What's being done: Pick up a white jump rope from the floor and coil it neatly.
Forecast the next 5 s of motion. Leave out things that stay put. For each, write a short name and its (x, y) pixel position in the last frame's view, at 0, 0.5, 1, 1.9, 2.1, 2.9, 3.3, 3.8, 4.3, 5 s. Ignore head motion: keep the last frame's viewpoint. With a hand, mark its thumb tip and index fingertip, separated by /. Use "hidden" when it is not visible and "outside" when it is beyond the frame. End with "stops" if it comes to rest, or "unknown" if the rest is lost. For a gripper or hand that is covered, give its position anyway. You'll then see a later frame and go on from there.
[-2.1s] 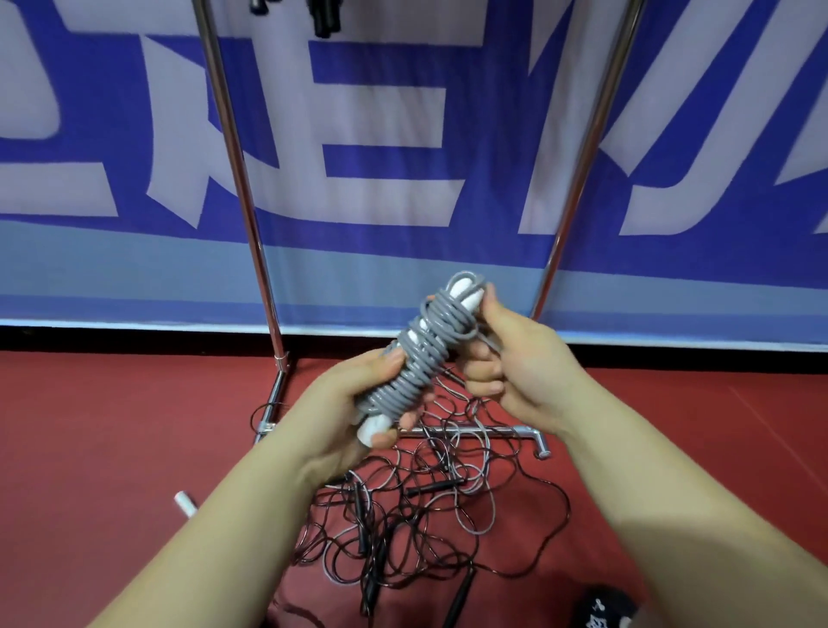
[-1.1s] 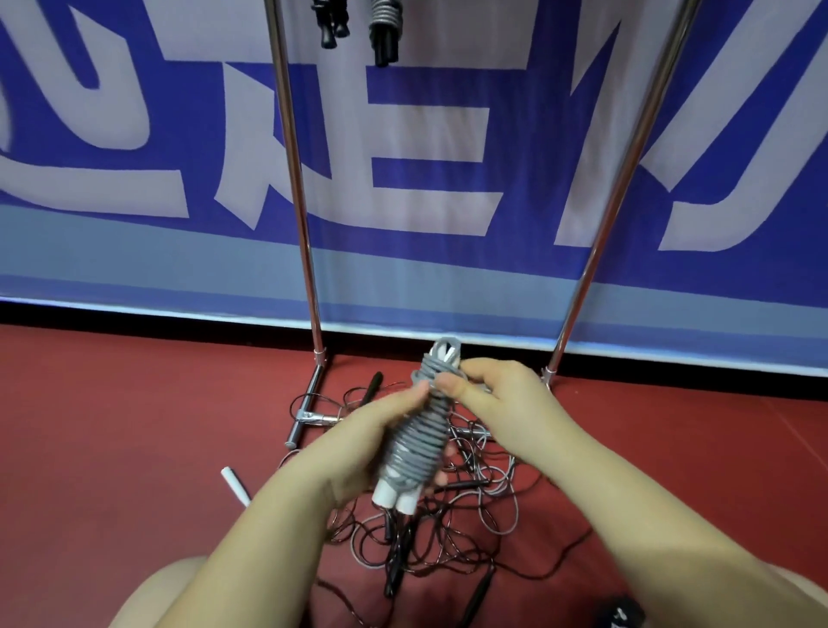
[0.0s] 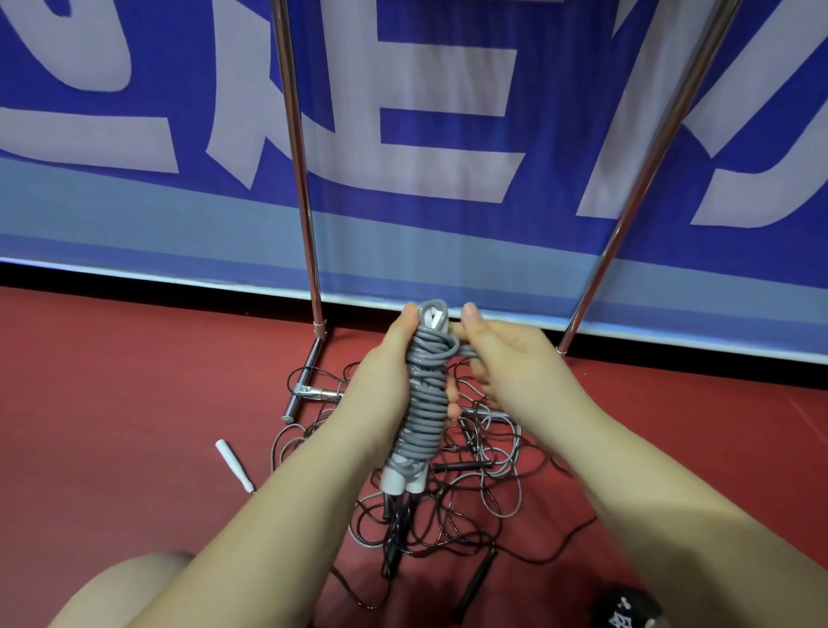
white-handled jump rope with gray cord: (424, 401) (437, 412) (417, 378) (450, 389) (448, 386) (472, 353) (467, 355) (475, 351) (459, 354) (464, 362)
left hand: (421, 302)/(461, 356) (460, 315)/(487, 366) (406, 280)/(453, 305) (449, 295)/(485, 328) (452, 294)/(484, 319) (464, 303)/(483, 335) (458, 312)/(475, 340) (458, 316)/(478, 331) (444, 306)/(456, 367) (447, 309)/(462, 344)
right hand: (457, 305)/(436, 347) (459, 317)/(453, 348) (493, 306)/(490, 313) (474, 321)/(478, 293) (470, 318)/(474, 299) (481, 319)/(479, 324) (472, 335)/(488, 318) (479, 332)/(490, 314) (469, 325)/(492, 305) (473, 326)/(459, 329)

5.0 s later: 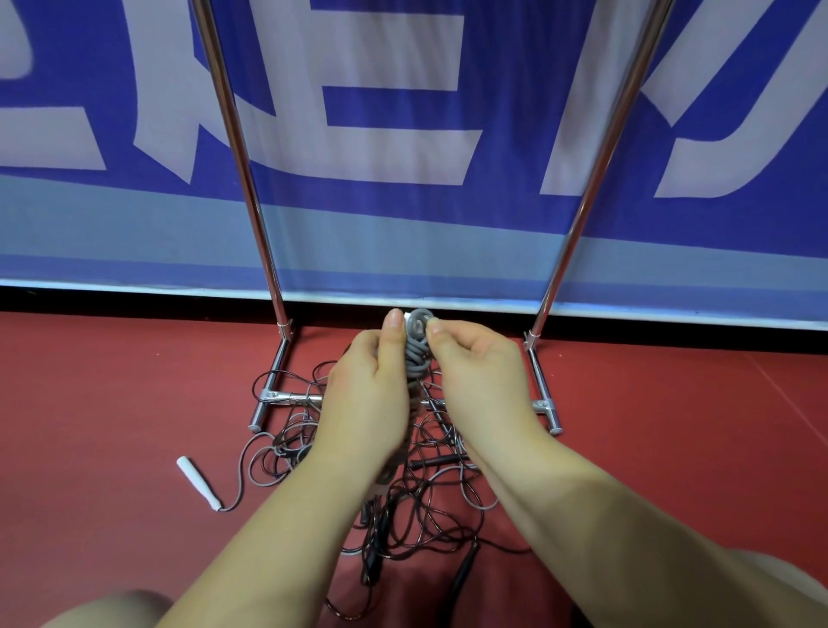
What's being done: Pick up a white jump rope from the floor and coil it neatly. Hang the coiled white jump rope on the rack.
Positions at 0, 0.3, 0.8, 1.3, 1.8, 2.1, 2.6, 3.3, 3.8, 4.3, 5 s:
white-handled jump rope with gray cord: (417, 363) (409, 382) (406, 408) (451, 402) (459, 382) (483, 426) (516, 391) outside outside outside outside
left hand: (392, 306)/(416, 342) (382, 306)/(421, 362) (396, 314)/(433, 381) (460, 313)/(475, 352) (468, 349)/(458, 347) (465, 366)/(473, 374) (500, 282)/(514, 295) outside outside outside outside
right hand: (425, 322)/(406, 328) (425, 322)/(423, 300) (425, 304)/(410, 318) (484, 276)/(465, 285) (446, 301)/(441, 313) (454, 337)/(454, 336) (506, 275)/(496, 275) outside outside outside outside

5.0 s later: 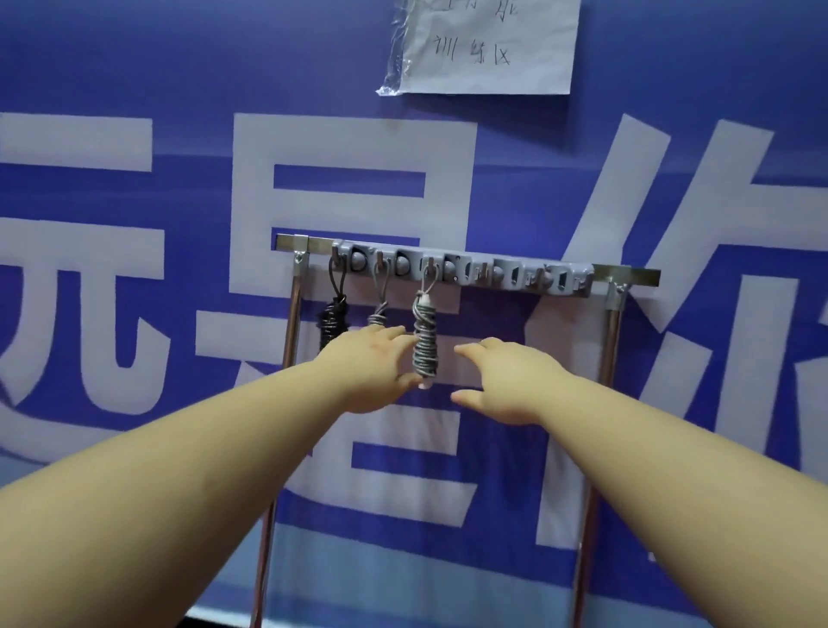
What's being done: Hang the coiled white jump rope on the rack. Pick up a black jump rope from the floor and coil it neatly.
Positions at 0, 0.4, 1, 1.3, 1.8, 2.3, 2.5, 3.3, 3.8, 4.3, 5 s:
left hand: (424, 370)/(420, 325) (410, 623)/(405, 532) outside outside outside outside outside outside outside outside outside
right hand: (450, 391)/(453, 342) (431, 627)/(435, 534) outside outside outside outside outside outside outside outside outside

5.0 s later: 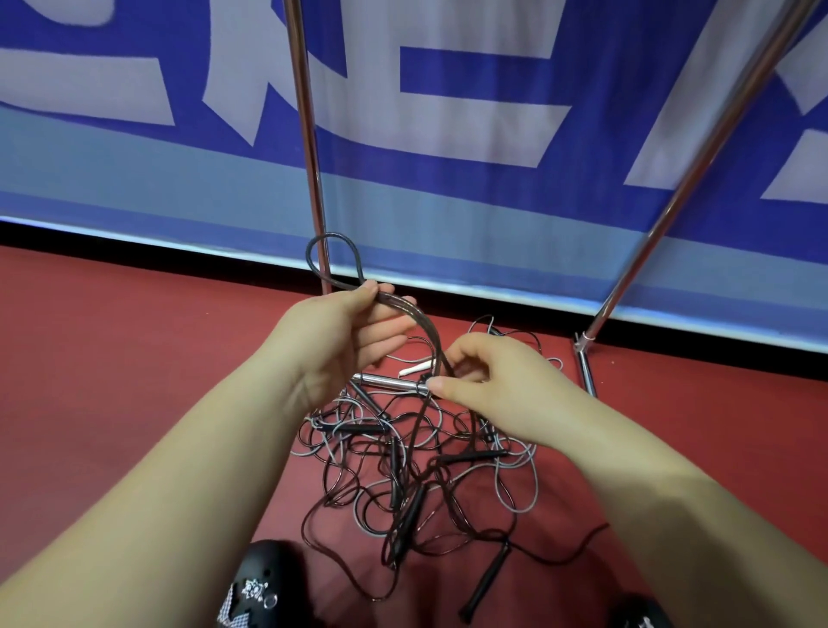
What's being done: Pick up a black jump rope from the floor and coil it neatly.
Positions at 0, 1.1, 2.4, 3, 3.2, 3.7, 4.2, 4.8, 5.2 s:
black jump rope: (424, 369) (486, 352) (488, 359) (552, 364) (535, 365) (507, 361) (508, 354) (440, 364) (447, 365)
left hand: (379, 281)/(399, 290) (485, 364)/(504, 385) (474, 325)/(479, 346) (388, 336)/(394, 352) (431, 329)/(420, 325) (527, 368)/(523, 391) (507, 382)/(518, 402) (415, 301)/(433, 298) (409, 290)/(424, 288)
right hand: (418, 381)/(431, 378) (573, 260)/(558, 263) (507, 313)/(493, 325) (597, 271)/(581, 279) (572, 279)/(556, 287) (555, 280)/(539, 283) (585, 273)/(566, 275) (426, 402)/(440, 404) (428, 382)/(442, 396)

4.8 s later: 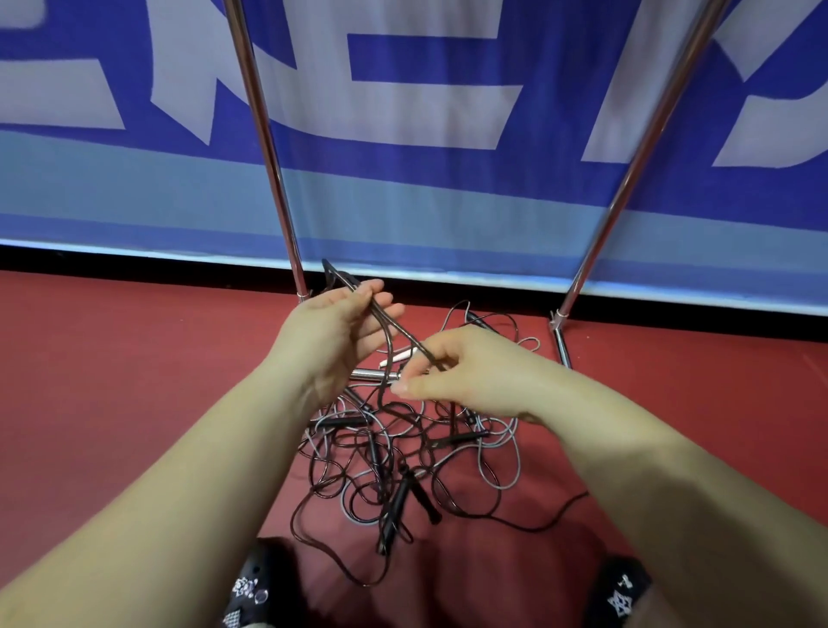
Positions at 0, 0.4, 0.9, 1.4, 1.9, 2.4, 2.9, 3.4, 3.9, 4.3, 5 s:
black jump rope: (404, 350) (409, 350) (446, 334) (470, 328) (435, 337) (468, 327) (472, 336) (472, 417) (413, 402) (422, 410) (490, 394)
left hand: (370, 289)/(387, 284) (363, 278)/(377, 275) (410, 288)/(439, 305) (461, 353)/(480, 367) (401, 286)/(420, 288) (485, 372)/(472, 365) (469, 365)/(491, 382) (368, 362)/(414, 370) (322, 319)/(355, 320) (324, 326)/(355, 329) (444, 388)/(452, 391)
right hand: (382, 385)/(398, 387) (383, 366)/(398, 379) (468, 288)/(455, 289) (541, 254)/(530, 252) (444, 368)/(438, 372) (489, 254)/(485, 266) (465, 297)/(449, 303) (570, 326)/(547, 335) (409, 420)/(387, 415) (416, 388)/(395, 396) (512, 322)/(489, 319)

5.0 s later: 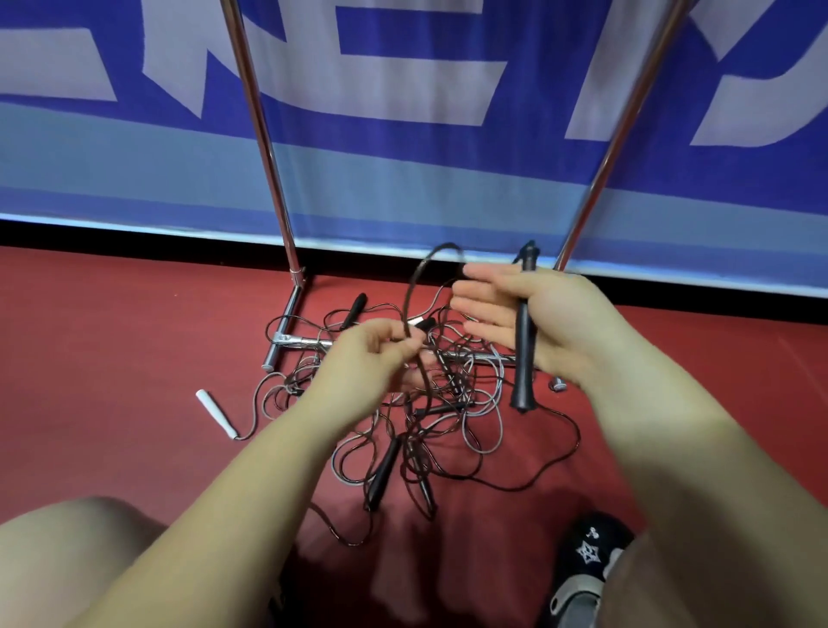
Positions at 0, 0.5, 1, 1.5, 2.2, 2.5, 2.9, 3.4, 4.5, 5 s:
black jump rope: (459, 343) (424, 346) (453, 330) (431, 336) (433, 349) (431, 345) (449, 333) (432, 365) (464, 319) (440, 306)
left hand: (419, 340)/(426, 341) (383, 289)/(393, 301) (401, 337)/(421, 343) (367, 267)/(401, 285) (378, 293)/(397, 293) (367, 274)/(387, 278) (427, 339)/(435, 336) (381, 282)/(384, 281) (464, 346)/(488, 355) (439, 342)/(455, 350)
right hand: (480, 277)/(458, 274) (417, 321)/(414, 334) (501, 238)/(481, 246) (426, 309)/(426, 316) (432, 316)/(423, 327) (425, 326)/(420, 330) (476, 259)/(464, 263) (407, 334)/(407, 351) (463, 248)/(438, 262) (525, 225)/(493, 264)

